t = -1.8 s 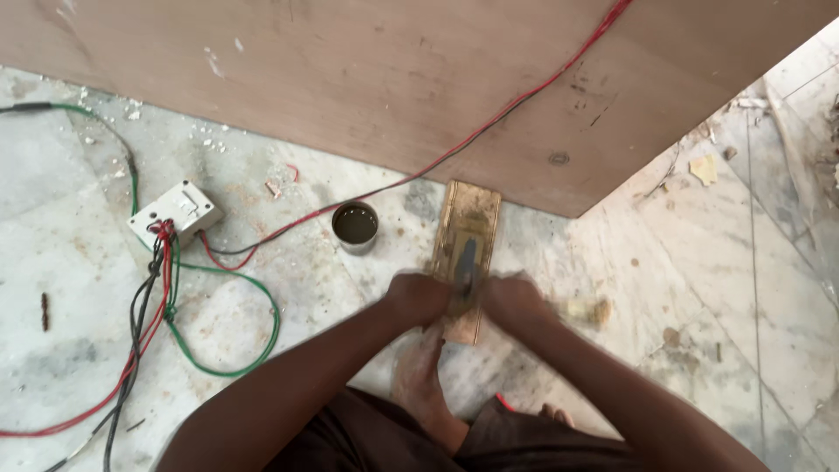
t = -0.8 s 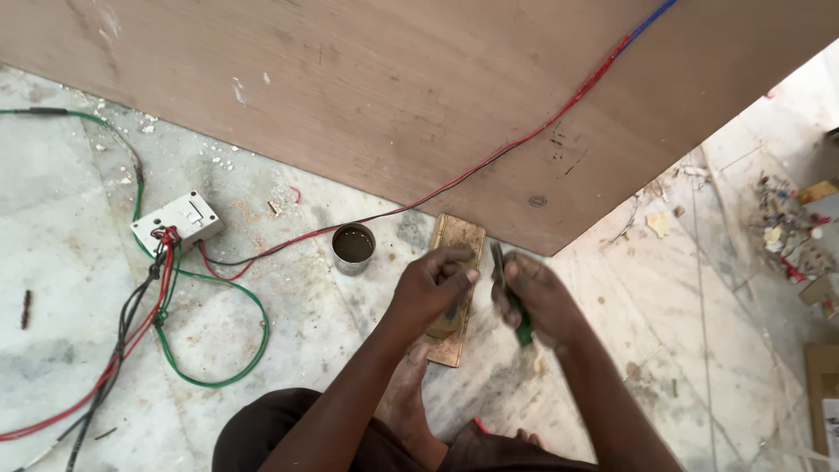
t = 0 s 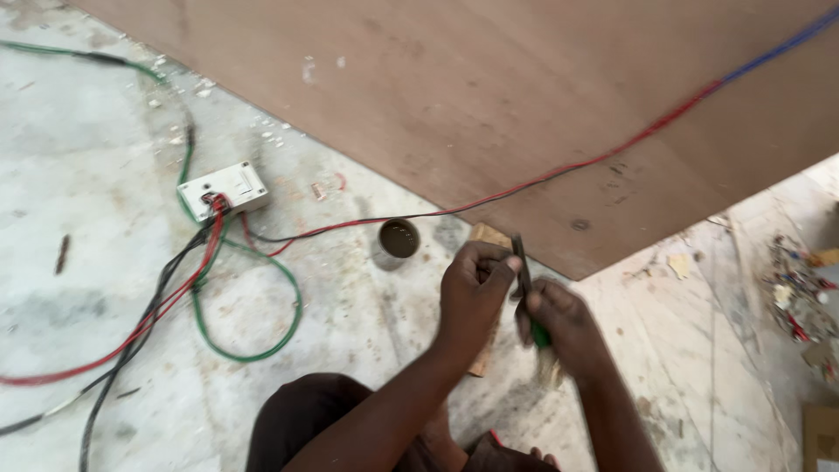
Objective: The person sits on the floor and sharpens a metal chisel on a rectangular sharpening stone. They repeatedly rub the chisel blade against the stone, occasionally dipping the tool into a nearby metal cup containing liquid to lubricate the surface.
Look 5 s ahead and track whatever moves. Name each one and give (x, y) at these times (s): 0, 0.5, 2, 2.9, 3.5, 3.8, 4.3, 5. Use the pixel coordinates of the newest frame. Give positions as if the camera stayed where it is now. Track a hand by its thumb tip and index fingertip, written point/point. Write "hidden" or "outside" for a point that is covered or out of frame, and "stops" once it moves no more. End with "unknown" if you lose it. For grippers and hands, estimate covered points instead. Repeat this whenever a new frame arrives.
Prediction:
metal chisel with green and wooden handle: (534, 312) (444, 247) (512, 345) (535, 336) (537, 332) (534, 341) (534, 313) (534, 314)
left hand: (515, 262)/(507, 264) (502, 264)/(497, 262) (572, 394)/(566, 375) (496, 376)/(488, 324) (496, 360)/(490, 308) (479, 364)/(486, 312) (476, 334)/(485, 298) (462, 329)/(484, 287)
right hand: (531, 294)/(517, 297) (436, 247)/(434, 241) (503, 351)/(515, 339) (515, 337)/(499, 317) (528, 328)/(502, 303) (522, 334)/(495, 311) (522, 319)/(502, 293) (521, 313)/(503, 286)

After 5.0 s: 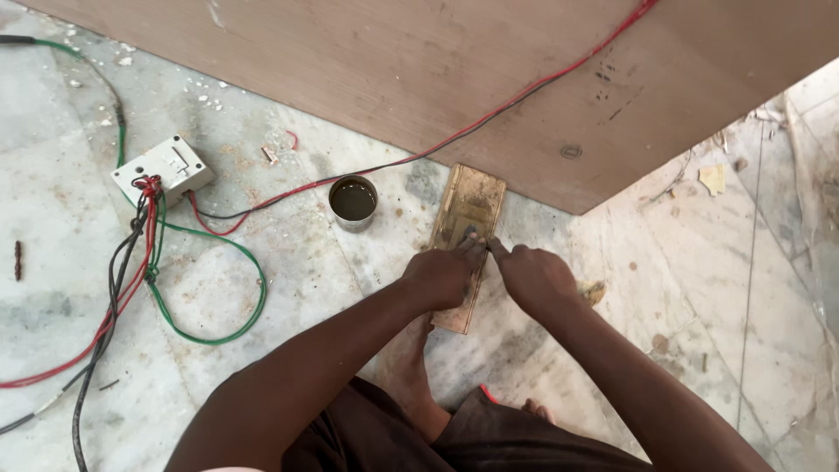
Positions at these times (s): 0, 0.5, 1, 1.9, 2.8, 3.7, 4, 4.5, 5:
metal chisel with green and wooden handle: (531, 267) (530, 305) (533, 271) (533, 309) (530, 278) (539, 295) (537, 296) (535, 271) (538, 281)
left hand: (450, 289)/(474, 241) (453, 335)/(480, 274) (458, 287)/(484, 239) (456, 329)/(480, 274) (458, 300)/(480, 255) (468, 334)/(484, 266) (471, 334)/(484, 265) (462, 305)/(478, 253) (474, 315)/(489, 247)
right hand: (515, 268)/(495, 238) (517, 296)/(493, 264) (521, 278)/(500, 246) (519, 300)/(495, 265) (514, 282)/(499, 251) (524, 296)/(501, 262) (520, 295)/(500, 263) (518, 276)/(503, 245) (517, 273)/(506, 246)

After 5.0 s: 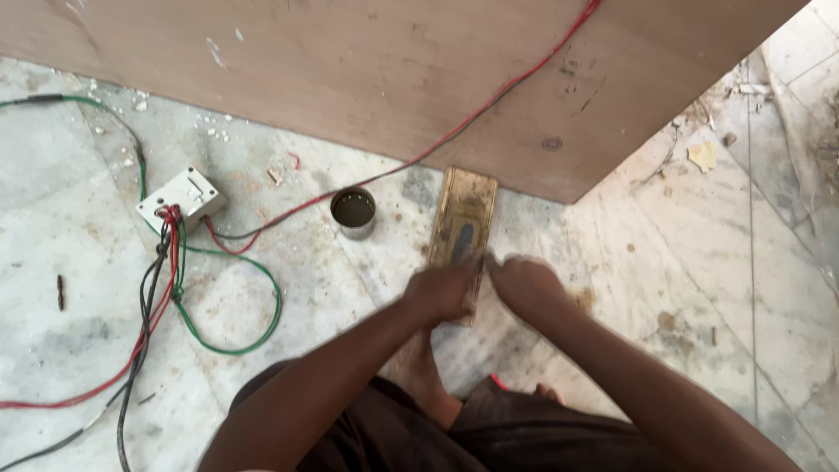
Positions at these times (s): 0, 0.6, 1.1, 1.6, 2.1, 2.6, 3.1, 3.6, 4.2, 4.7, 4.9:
metal chisel with green and wooden handle: (527, 279) (530, 268) (529, 241) (399, 215) (408, 234) (509, 281) (510, 295) (509, 296) (425, 222) (393, 209) (399, 216)
left hand: (468, 317)/(477, 252) (476, 306)/(480, 247) (489, 282)/(480, 226) (298, 159)/(274, 142) (308, 161)/(287, 144) (371, 177)/(353, 154) (382, 183)/(365, 162) (376, 180)/(357, 159) (307, 159)/(293, 144) stops
right hand: (505, 274)/(493, 249) (514, 270)/(496, 244) (500, 233)/(487, 218) (387, 216)/(370, 212) (394, 236)/(388, 224) (501, 286)/(498, 269) (500, 301)/(496, 281) (500, 307)/(495, 282) (418, 227)/(410, 213) (378, 211)/(374, 211) (383, 219)/(376, 211)

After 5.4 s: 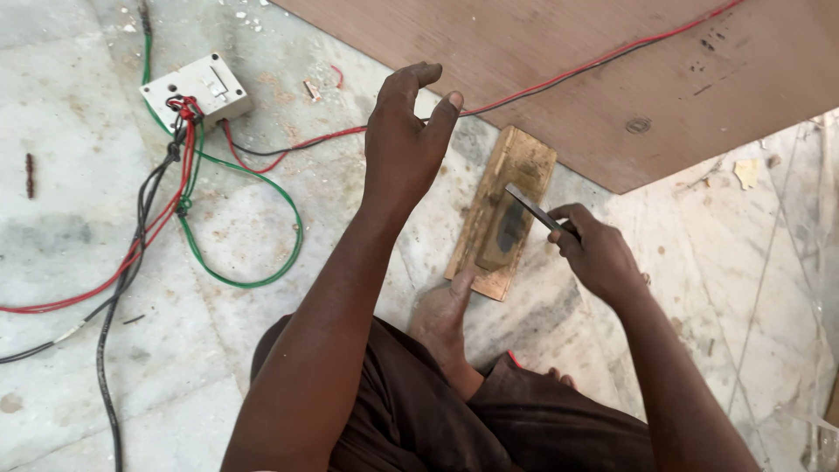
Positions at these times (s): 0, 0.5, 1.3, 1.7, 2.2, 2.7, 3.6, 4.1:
metal chisel with green and wooden handle: (566, 237) (555, 261) (559, 265) (583, 268) (587, 264) (584, 280) (576, 249) (580, 282)
left hand: (454, 98)/(433, 71) (475, 118)/(456, 92) (488, 136)/(473, 110) (544, 306)/(543, 252) (540, 296)/(532, 242) (516, 300)/(532, 240) (504, 273)/(524, 221) (508, 313)/(540, 239)
right hand: (556, 236)/(556, 220) (548, 263)/(552, 246) (549, 269)/(558, 246) (560, 266)/(552, 247) (579, 266)/(546, 238) (572, 266)/(546, 235) (561, 248)/(547, 219) (565, 267)/(546, 236)

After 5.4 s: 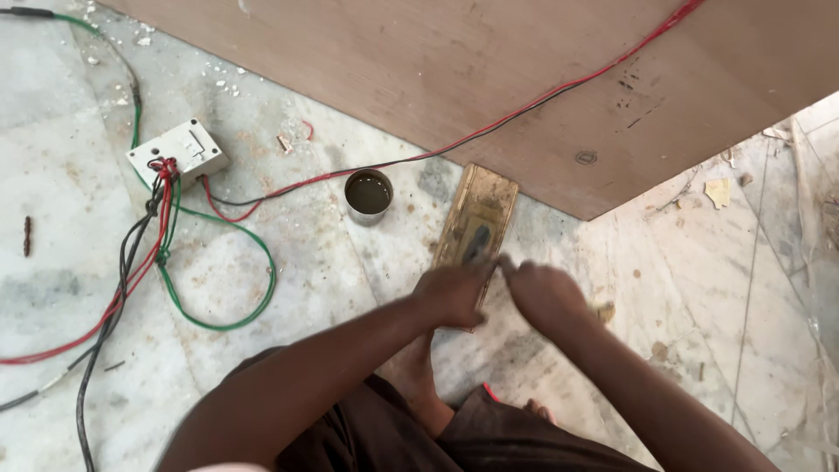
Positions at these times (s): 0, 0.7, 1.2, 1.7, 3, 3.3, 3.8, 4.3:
metal chisel with green and wooden handle: (540, 285) (542, 275) (547, 293) (548, 272) (552, 292) (545, 303) (551, 272) (548, 295)
left hand: (479, 324)/(493, 258) (486, 317)/(494, 252) (482, 342)/(496, 266) (490, 313)/(497, 246) (487, 336)/(501, 261) (480, 344)/(498, 267) (486, 318)/(495, 249) (489, 333)/(500, 258)
right hand: (525, 289)/(508, 260) (527, 284)/(512, 256) (527, 286)/(511, 256) (527, 271)/(519, 251) (532, 291)/(520, 258) (528, 295)/(519, 270) (529, 278)/(518, 252) (527, 296)/(516, 269)

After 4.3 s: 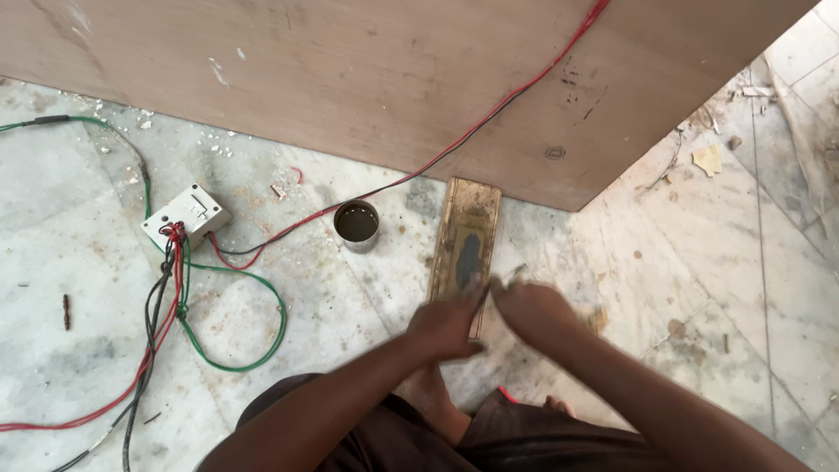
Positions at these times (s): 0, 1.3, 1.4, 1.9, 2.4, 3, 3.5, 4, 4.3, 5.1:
metal chisel with green and wooden handle: (535, 300) (402, 216) (399, 217) (441, 250) (513, 297) (507, 307) (521, 305) (530, 292) (532, 298) (526, 271)
left hand: (483, 343)/(486, 270) (298, 168)/(284, 153) (302, 169)/(288, 155) (317, 171)/(302, 156) (410, 206)/(400, 191) (414, 210)/(403, 195) (473, 301)/(469, 277) (492, 336)/(477, 280) (491, 334)/(478, 274) (477, 324)/(477, 258)
right hand: (514, 303)/(501, 278) (383, 219)/(374, 215) (383, 220)/(384, 222) (430, 256)/(425, 242) (501, 298)/(497, 279) (499, 311)/(496, 289) (504, 298)/(499, 283) (520, 297)/(494, 275) (521, 298)/(494, 274) (512, 276)/(496, 253)

